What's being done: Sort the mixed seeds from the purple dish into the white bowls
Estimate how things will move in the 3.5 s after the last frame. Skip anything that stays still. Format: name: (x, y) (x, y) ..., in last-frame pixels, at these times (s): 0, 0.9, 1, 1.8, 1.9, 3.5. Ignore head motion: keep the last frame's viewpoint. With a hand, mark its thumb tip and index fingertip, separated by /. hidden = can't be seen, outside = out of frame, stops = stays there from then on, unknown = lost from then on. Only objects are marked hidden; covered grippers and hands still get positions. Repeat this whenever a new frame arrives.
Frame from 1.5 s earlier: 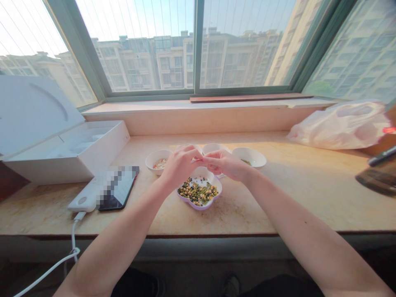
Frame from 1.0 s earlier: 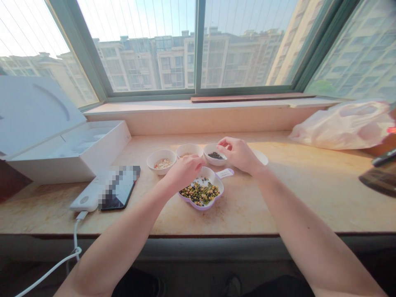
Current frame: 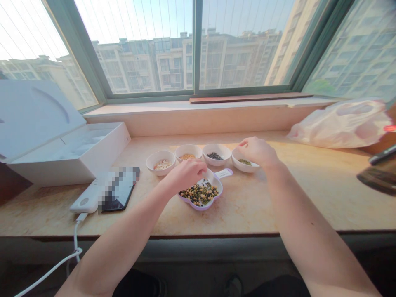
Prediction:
left hand: (197, 171)/(203, 177) (186, 152)/(187, 155) (186, 152)/(187, 156) (195, 169)/(193, 174) (195, 168)/(192, 173) (190, 169)/(188, 175)
right hand: (238, 149)/(238, 149) (194, 202)/(198, 190) (193, 198)/(199, 190) (201, 182)/(197, 188) (202, 182)/(197, 187) unknown

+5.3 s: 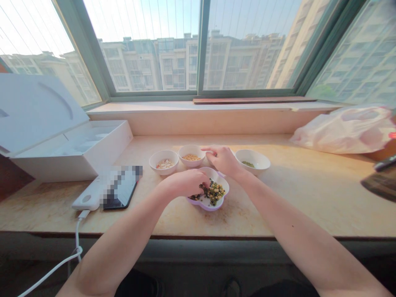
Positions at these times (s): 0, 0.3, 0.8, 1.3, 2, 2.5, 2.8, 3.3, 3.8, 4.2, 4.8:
pinch of mixed seeds: (204, 188) (205, 188) (206, 184) (204, 179) (192, 152) hidden hidden hidden hidden hidden hidden
pinch of mixed seeds: hidden hidden hidden hidden hidden hidden (202, 184) (201, 172) (202, 163) (222, 148) (243, 153)
left hand: (200, 189)/(205, 192) (198, 186)/(204, 196) (197, 185)/(212, 191) (201, 180)/(219, 180) (190, 155)/(199, 148) (190, 154)/(197, 150) (190, 154)/(195, 147) (192, 155)/(198, 149) (197, 158)/(202, 156) (199, 161)/(204, 165) (210, 203)/(210, 194)
right hand: (209, 154)/(200, 152) (209, 157)/(203, 156) (208, 158)/(203, 157) (210, 157)/(204, 155) (199, 179)/(198, 177) (199, 198)/(200, 193) (203, 190)/(198, 192) (201, 181)/(194, 175) (203, 168)/(199, 162) (218, 152)/(218, 147) (245, 160)/(237, 156)

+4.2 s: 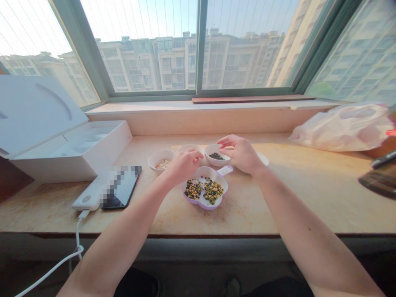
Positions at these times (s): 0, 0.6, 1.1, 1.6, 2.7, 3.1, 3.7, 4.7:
pinch of mixed seeds: (220, 148) (242, 152) hidden hidden hidden hidden hidden hidden
pinch of mixed seeds: hidden hidden (210, 189) (209, 183) (204, 159) (215, 153) (243, 152) hidden
left hand: (198, 161)/(203, 164) (209, 202)/(209, 193) (207, 189)/(212, 194) (204, 183)/(221, 184) (199, 165)/(212, 152) (201, 175)/(208, 176) (212, 197)/(213, 193) (209, 184)/(210, 185)
right hand: (216, 152)/(216, 147) (244, 159)/(236, 155) (239, 156)/(232, 151) (235, 151)/(230, 150) (204, 165)/(206, 167) (213, 155)/(216, 156) (242, 157)/(241, 159) (232, 149)/(231, 151)

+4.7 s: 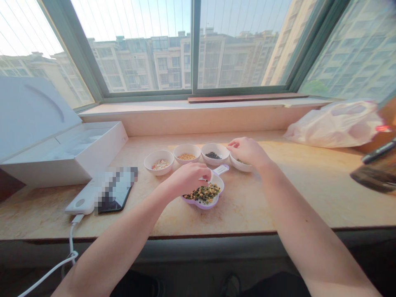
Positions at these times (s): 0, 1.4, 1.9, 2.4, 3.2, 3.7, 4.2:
pinch of mixed seeds: hidden hidden (199, 186) (199, 167) (183, 155) hidden hidden
right hand: (228, 148)/(227, 150) (217, 151)/(212, 152) (216, 153)/(212, 152) (212, 152)/(209, 151) (192, 197)/(185, 198) (190, 195)/(189, 199) (190, 193)/(191, 196)

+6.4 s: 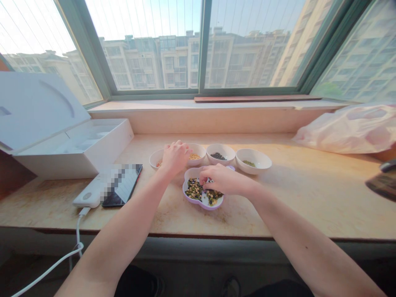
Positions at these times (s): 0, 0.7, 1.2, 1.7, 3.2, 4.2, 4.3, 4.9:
pinch of mixed seeds: (204, 183) (203, 172) (205, 157) (190, 153) hidden hidden hidden hidden
left hand: (190, 150)/(188, 154) (191, 153)/(198, 153) (205, 156)/(208, 158) (189, 149)/(190, 155) (193, 151)/(193, 156) (206, 175)/(208, 180) (207, 179)/(210, 182) (201, 186)/(208, 189)
right hand: (204, 186)/(203, 190) (199, 173)/(200, 177) (205, 153)/(207, 163) (206, 196)/(207, 188) (203, 161)/(213, 172) (245, 158)/(251, 163) (247, 160)/(253, 164) (240, 160)/(242, 162)

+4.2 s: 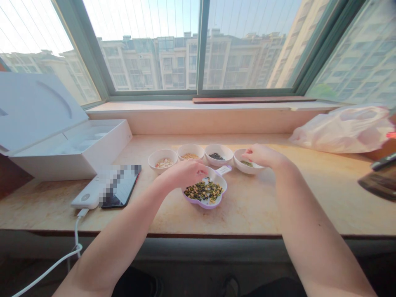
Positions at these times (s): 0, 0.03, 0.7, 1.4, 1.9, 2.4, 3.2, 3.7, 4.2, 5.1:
pinch of mixed seeds: hidden hidden (203, 185) (206, 179) (203, 163) (206, 154) (213, 154) hidden hidden hidden
pinch of mixed seeds: hidden hidden hidden hidden hidden hidden hidden (210, 185) (205, 159) (234, 146)
left hand: (204, 175)/(207, 180) (206, 179)/(208, 182) (200, 186)/(207, 189) (200, 178)/(220, 175) (198, 165)/(216, 149) (203, 167)/(211, 153) (207, 189)/(214, 193) (205, 185)/(217, 190) (203, 161)/(210, 157) (205, 190)/(209, 184)
right hand: (243, 158)/(249, 162) (245, 160)/(251, 164) (238, 160)/(240, 162) (236, 153)/(237, 155) (203, 165)/(206, 170) (207, 156)/(207, 160) (214, 155)/(212, 154) (214, 155)/(212, 154) (206, 162)/(205, 166) (233, 147)/(232, 149)

